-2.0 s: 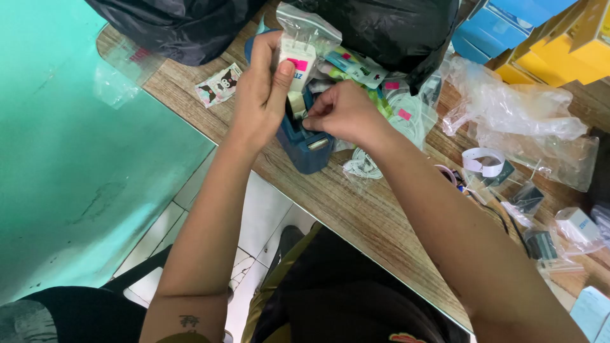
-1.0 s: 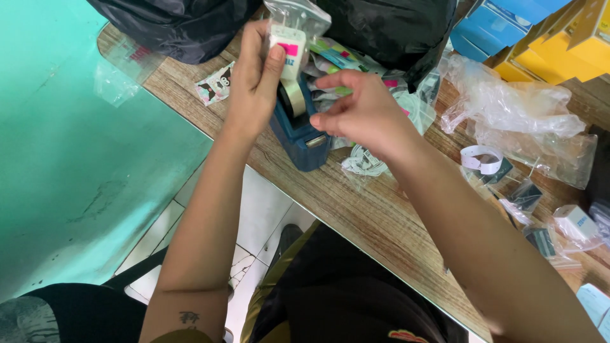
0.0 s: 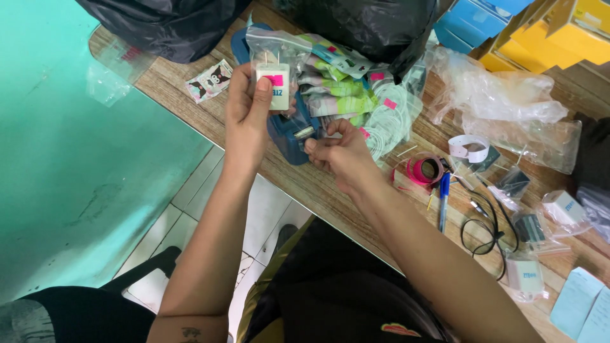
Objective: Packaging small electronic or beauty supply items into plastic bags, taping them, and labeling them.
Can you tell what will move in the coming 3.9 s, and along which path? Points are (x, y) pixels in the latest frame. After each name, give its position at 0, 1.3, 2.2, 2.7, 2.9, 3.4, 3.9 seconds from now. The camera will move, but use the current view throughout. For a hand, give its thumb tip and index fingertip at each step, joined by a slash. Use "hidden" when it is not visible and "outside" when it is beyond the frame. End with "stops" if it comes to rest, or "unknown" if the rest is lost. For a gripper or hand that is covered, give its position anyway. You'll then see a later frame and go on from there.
white ZTE charger in clear bag: (273, 86) (382, 119) (389, 117) (436, 129) (473, 153) (431, 215) (424, 211)
left hand: (265, 81)/(268, 66) (357, 102)/(376, 92) (387, 116)/(386, 89) (420, 121)/(431, 109) (459, 138)/(471, 136) (431, 214)/(428, 201) (400, 193)/(409, 183)
right hand: (311, 145)/(330, 134) (409, 117)/(400, 72) (420, 113)/(416, 67) (417, 144)/(468, 87) (453, 162)/(510, 112) (491, 177)/(499, 164) (464, 163)/(468, 155)

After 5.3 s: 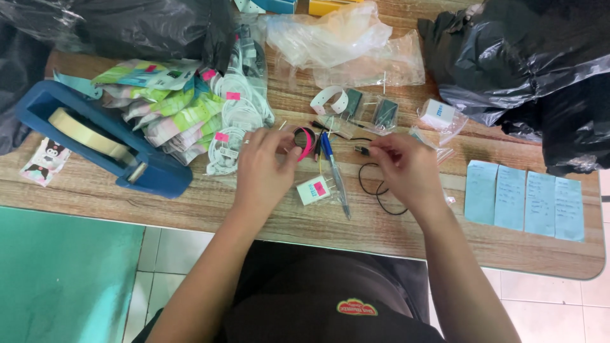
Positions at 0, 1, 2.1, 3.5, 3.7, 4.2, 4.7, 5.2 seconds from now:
white ZTE charger in clear bag: (314, 190) (327, 181) stops
white ZTE charger in clear bag: (421, 195) (421, 195) (421, 195) (421, 195) (421, 195) (432, 184) (362, 167) (336, 167)
roll of pink sticker labels: (303, 143) (286, 171) (279, 157) (294, 146) (289, 149) (282, 155) stops
left hand: (300, 152)/(293, 141) (263, 161)/(268, 178) (261, 135)/(267, 121) (289, 148)/(281, 122) (290, 148)/(285, 132) (375, 180)/(362, 152) (360, 165)/(345, 155) (337, 168)/(334, 147)
right hand: (372, 152)/(373, 147) (326, 200)/(326, 165) (303, 124)/(302, 112) (313, 162)/(320, 152) (376, 180)/(395, 161) (419, 194)/(478, 166) (358, 184)/(415, 137) (350, 159)/(358, 144)

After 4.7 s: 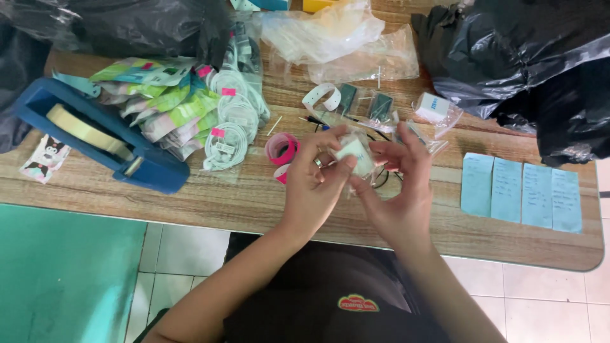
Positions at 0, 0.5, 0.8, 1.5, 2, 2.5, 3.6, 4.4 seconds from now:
white ZTE charger in clear bag: (355, 157) (324, 160) (312, 153) (299, 154) (239, 187) (173, 255) (169, 251) (166, 230)
left hand: (352, 155)/(337, 146) (330, 158)/(325, 137) (327, 159)/(314, 129) (314, 155)/(306, 131) (258, 186)/(218, 159) (195, 247)/(161, 244) (182, 240)/(187, 237) (193, 228)/(181, 213)
right hand: (351, 175)/(405, 125) (342, 149)/(349, 134) (329, 156)/(331, 148) (318, 150)/(317, 146) (271, 180)/(262, 103) (125, 158)/(156, 159) (143, 184)/(152, 155) (184, 190)/(169, 163)

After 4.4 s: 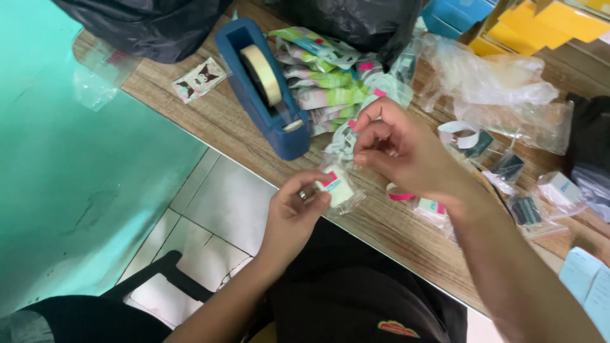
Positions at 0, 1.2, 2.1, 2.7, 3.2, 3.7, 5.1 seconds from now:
white ZTE charger in clear bag: (335, 187) (426, 175) (452, 183) (462, 173) (465, 156) (474, 154) (499, 180)
left hand: (335, 195)/(330, 178) (395, 176)/(408, 143) (430, 191)/(444, 171) (441, 184)/(454, 141) (443, 171)/(445, 120) (457, 172)/(448, 123) (464, 190)/(480, 148)
right hand: (354, 160)/(357, 132) (434, 173)/(419, 140) (448, 152)/(509, 87) (516, 147)/(596, 88) (445, 193)/(596, 155) (454, 184)/(601, 161) (510, 189)/(504, 89)

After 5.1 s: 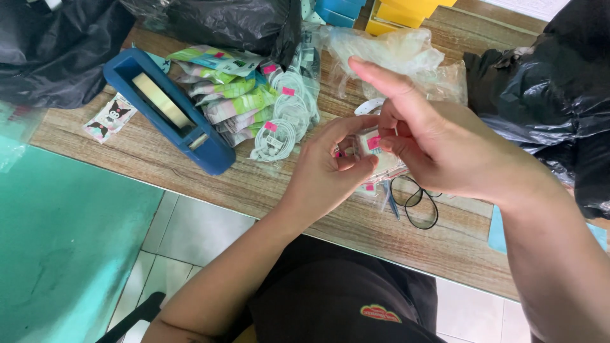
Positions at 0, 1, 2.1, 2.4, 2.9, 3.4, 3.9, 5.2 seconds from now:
white ZTE charger in clear bag: (377, 152) (372, 137) (414, 152) (377, 160) stops
white ZTE charger in clear bag: (481, 141) (481, 141) (481, 141) (481, 141) (481, 141) (481, 141) (481, 141) (452, 138)
roll of pink sticker labels: (342, 169) (342, 169) (342, 169) (342, 169) (329, 160) (348, 153) (352, 153) (333, 165)
left hand: (372, 165)/(374, 123) (369, 160)/(367, 121) (355, 148)/(352, 110) (331, 141)/(328, 113) (326, 191)/(329, 172) (351, 148)/(335, 132) (357, 161)/(350, 137) (439, 171)/(408, 123)
right hand: (404, 155)/(358, 66) (387, 127)/(363, 60) (420, 159)/(446, 100) (408, 151)/(434, 101) (382, 170)/(383, 154) (353, 183)/(366, 170) (367, 177)/(370, 175) (445, 148)/(503, 125)

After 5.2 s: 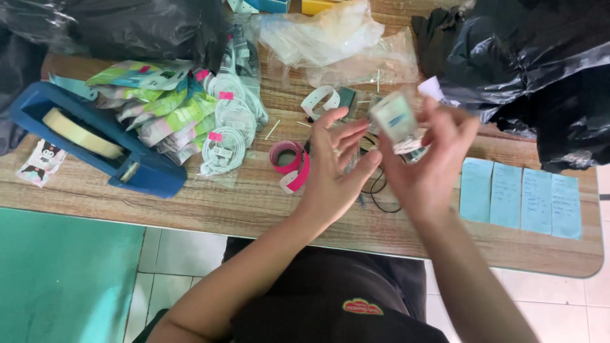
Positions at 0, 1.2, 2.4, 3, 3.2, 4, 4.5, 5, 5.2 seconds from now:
white ZTE charger in clear bag: (396, 117) (332, 145) (202, 207) (201, 204) (202, 205) (203, 205) (215, 204) (227, 204) (226, 202)
left hand: (378, 159)/(344, 111) (343, 160)/(331, 129) (193, 198)/(179, 179) (191, 197)/(179, 178) (193, 196)/(180, 180) (193, 197)/(177, 177) (186, 192)/(198, 164) (222, 193)/(208, 159) (224, 193)/(205, 161)
right hand: (391, 128)/(433, 99) (344, 146)/(346, 135) (126, 163)/(147, 155) (129, 172)/(132, 163) (142, 181)/(169, 151) (173, 187)/(177, 156) (228, 191)/(188, 166) (230, 197)/(191, 169) (227, 192)/(189, 161)

